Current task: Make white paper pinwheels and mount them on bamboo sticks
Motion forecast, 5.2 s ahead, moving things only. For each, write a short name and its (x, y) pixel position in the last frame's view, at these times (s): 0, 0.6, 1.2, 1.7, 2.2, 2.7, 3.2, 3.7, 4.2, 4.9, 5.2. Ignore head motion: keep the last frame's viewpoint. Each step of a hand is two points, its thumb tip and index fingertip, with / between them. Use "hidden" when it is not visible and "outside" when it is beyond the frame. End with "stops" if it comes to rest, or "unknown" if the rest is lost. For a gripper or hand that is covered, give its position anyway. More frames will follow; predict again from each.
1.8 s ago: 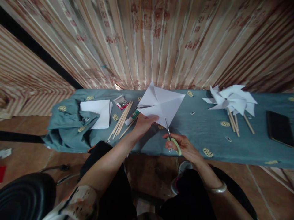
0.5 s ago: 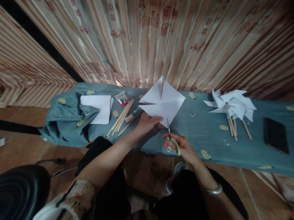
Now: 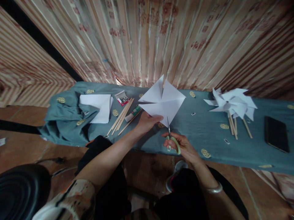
white paper square with diagonal slits: (162, 101) (162, 101) (162, 102) (165, 105) (164, 105) (166, 107) stops
left hand: (164, 117)/(161, 116) (164, 118)/(161, 116) (163, 117)/(161, 115) (166, 121)/(162, 119) (165, 120)/(162, 119) (167, 123)/(163, 121) (166, 123)/(163, 120) (167, 123)/(163, 120) (168, 125)/(163, 123) stops

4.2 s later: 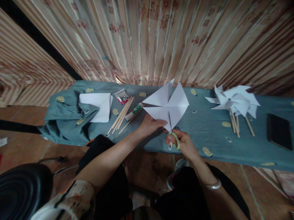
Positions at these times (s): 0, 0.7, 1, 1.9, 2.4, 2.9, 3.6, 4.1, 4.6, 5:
right hand: (165, 137)/(164, 136) (165, 136)/(165, 137) (166, 135)/(165, 137) (166, 136)/(162, 136) (166, 137)/(166, 140) (165, 137)/(171, 142) (165, 137)/(167, 138) (165, 137)/(166, 138) (165, 136)/(167, 140) (164, 136)/(165, 138)

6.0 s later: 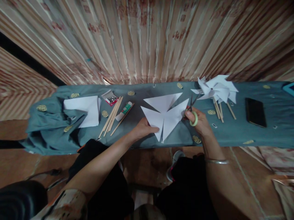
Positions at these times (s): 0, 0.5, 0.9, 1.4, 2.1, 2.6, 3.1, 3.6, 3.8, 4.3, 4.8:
white paper square with diagonal slits: (164, 114) (167, 111) (158, 111) (147, 99) (148, 98) (149, 100) (148, 99) (148, 99) (148, 99) (149, 100) (152, 102)
scissors with light green handles: (192, 111) (187, 109) (179, 109) (168, 125) (157, 131) (157, 131) (157, 131) (157, 130) stops
left hand: (162, 131)/(161, 123) (156, 115)/(161, 115) (162, 119)/(159, 115) (151, 106)/(146, 103) (153, 106)/(149, 105) (154, 107)/(150, 104) (153, 106)/(149, 104) (153, 106)/(149, 104) (153, 106)/(148, 104) (151, 109)/(147, 105) (154, 111)/(149, 107)
right hand: (183, 112)/(181, 110) (173, 112)/(176, 110) (164, 112)/(170, 112) (162, 127)/(159, 124) (149, 136)/(150, 136) (149, 136)/(151, 136) (149, 136)/(151, 136) (149, 137)/(151, 136) (149, 138)/(151, 136) (150, 136)/(152, 135) (151, 135)/(154, 135)

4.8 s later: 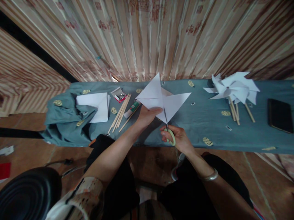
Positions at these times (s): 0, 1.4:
white paper square with diagonal slits: (162, 100) (166, 104)
left hand: (164, 109)/(159, 105) (168, 115)/(162, 113)

